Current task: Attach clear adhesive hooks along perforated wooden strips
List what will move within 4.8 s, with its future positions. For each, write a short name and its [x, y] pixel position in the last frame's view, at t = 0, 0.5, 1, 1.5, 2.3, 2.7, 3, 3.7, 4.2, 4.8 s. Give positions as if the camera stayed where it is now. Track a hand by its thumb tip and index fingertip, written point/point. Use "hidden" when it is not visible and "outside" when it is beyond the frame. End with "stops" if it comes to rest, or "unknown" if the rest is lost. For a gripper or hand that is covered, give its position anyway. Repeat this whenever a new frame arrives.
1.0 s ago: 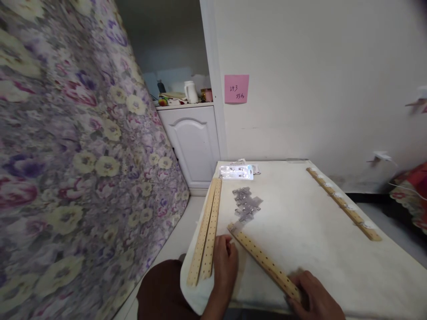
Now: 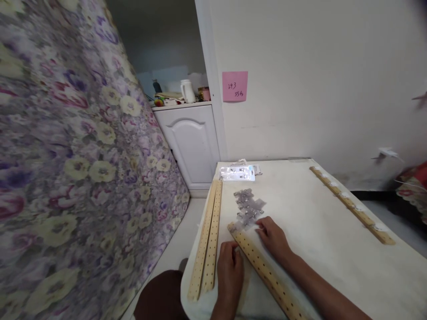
clear adhesive hook: hidden hidden [253, 213] [263, 211] [248, 246] [248, 245] [252, 246] [253, 246] [253, 248] [245, 244]
left hand: [237, 253]/[241, 249] [237, 252]/[241, 249] [238, 251]/[241, 249] [239, 250]/[242, 248] [248, 244]/[247, 244] [247, 244]/[245, 245] [253, 247]/[252, 245] [253, 247]/[253, 246] [255, 250]/[253, 247] [247, 252]/[240, 245]
right hand: [260, 228]/[257, 225] [258, 219]/[255, 218] [255, 215]/[252, 216] [267, 211]/[266, 215] [255, 245]/[253, 245] [256, 243]/[253, 237] [255, 250]/[252, 240] [257, 245]/[251, 240] [255, 241]/[253, 241] [250, 241]/[248, 237]

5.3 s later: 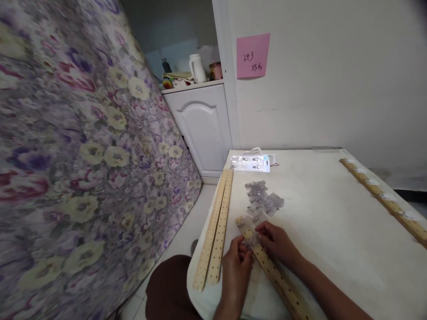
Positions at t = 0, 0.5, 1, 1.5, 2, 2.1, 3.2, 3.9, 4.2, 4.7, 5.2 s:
left hand: [252, 251]/[247, 239] [251, 251]/[247, 239] [250, 251]/[249, 240] [250, 251]/[251, 242] [250, 250]/[248, 240] [247, 249]/[247, 240] [247, 252]/[254, 244] [246, 251]/[254, 244] [246, 250]/[251, 244] stops
right hand: [259, 237]/[258, 235] [261, 234]/[259, 232] [263, 233]/[260, 232] [263, 233]/[260, 233] [264, 234]/[260, 233] [264, 234]/[260, 232] [262, 235]/[260, 233] [258, 238]/[258, 232] [264, 233]/[262, 227] [263, 220]/[258, 217] [258, 216]/[254, 217]

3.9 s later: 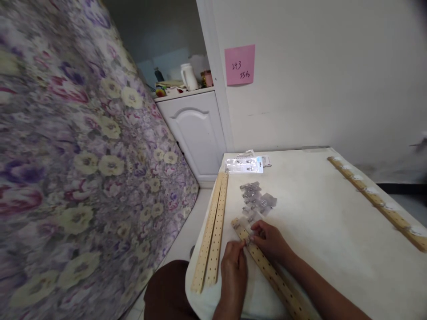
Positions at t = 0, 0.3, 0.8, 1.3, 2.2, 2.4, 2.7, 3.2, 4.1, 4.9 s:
clear adhesive hook: hidden hidden [255, 215] [251, 215] [262, 237] [265, 254] [274, 271] [274, 279] [267, 254] [267, 253]
left hand: [242, 250]/[249, 243] [241, 249]/[246, 243] [241, 247]/[246, 245] [241, 248]/[246, 246] [263, 258]/[256, 238] [268, 265]/[268, 251] [273, 273]/[277, 282] [271, 275]/[269, 275] [259, 267]/[261, 274] [261, 268]/[262, 273]
right hand: [254, 237]/[253, 232] [259, 232]/[257, 227] [258, 220]/[253, 217] [252, 217]/[249, 217] [271, 241]/[270, 244] [271, 264]/[271, 266] [282, 266]/[279, 267] [283, 290]/[286, 289] [274, 255]/[267, 248] [277, 254]/[268, 247]

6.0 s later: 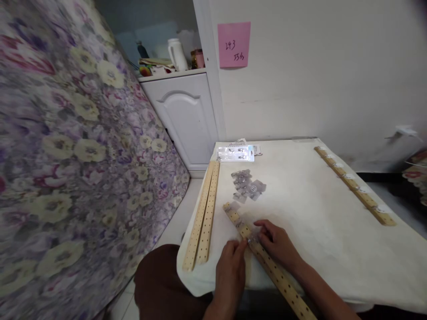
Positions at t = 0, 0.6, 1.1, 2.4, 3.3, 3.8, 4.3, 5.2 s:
clear adhesive hook: hidden hidden hidden [234, 194] [246, 238] [265, 250] [269, 257] [271, 256]
left hand: [241, 255]/[248, 241] [240, 254]/[248, 241] [239, 257]/[248, 242] [236, 258]/[242, 240] [244, 251]/[243, 241] [257, 261]/[256, 272] [267, 269]/[266, 278] [257, 275]/[265, 262]
right hand: [262, 234]/[255, 227] [257, 236]/[255, 230] [258, 236]/[255, 227] [234, 194]/[235, 196] [252, 232]/[250, 235] [278, 248]/[274, 242] [277, 257]/[272, 250] [277, 254]/[270, 247]

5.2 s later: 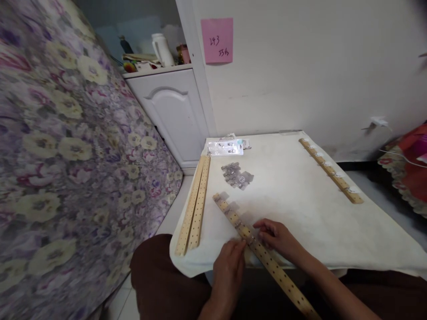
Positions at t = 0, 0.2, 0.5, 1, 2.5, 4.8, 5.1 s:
perforated wooden strip: [260, 251] [260, 251] [260, 251] [260, 251] [260, 251] [246, 229] [244, 227]
clear adhesive hook: [255, 236] [255, 236] [254, 237] [255, 238] [254, 238] [234, 206] [234, 206]
left hand: [242, 254]/[249, 242] [240, 255]/[249, 242] [240, 257]/[250, 242] [240, 257]/[250, 242] [238, 257]/[249, 242] [228, 239]/[232, 233] [229, 240]/[234, 235]
right hand: [260, 235]/[254, 229] [261, 234]/[254, 229] [261, 234]/[254, 228] [262, 234]/[255, 229] [255, 238]/[256, 231] [274, 276]/[274, 280] [266, 269]/[269, 274]

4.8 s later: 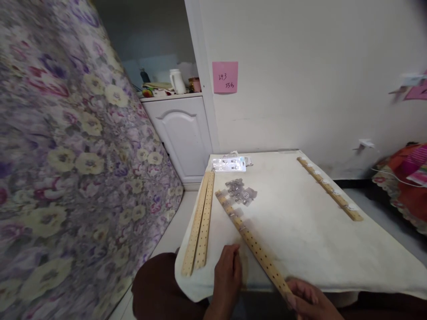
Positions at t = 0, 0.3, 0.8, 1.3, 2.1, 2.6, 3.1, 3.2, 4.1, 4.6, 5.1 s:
perforated wooden strip: [254, 246] [252, 243] [249, 242] [245, 240] [248, 236] stops
clear adhesive hook: hidden hidden hidden hidden [250, 191] [253, 193] [250, 213] [250, 215] [252, 220] [254, 227] [250, 242]
right hand: [287, 295]/[287, 302] [278, 288]/[281, 295] [272, 290]/[272, 278] [278, 301]/[269, 281] [254, 191]/[253, 190] [257, 190]/[258, 195] [258, 212]/[257, 212] [259, 213]/[258, 214] [263, 221]/[259, 223] [262, 223]/[254, 223] [254, 238]/[255, 233]

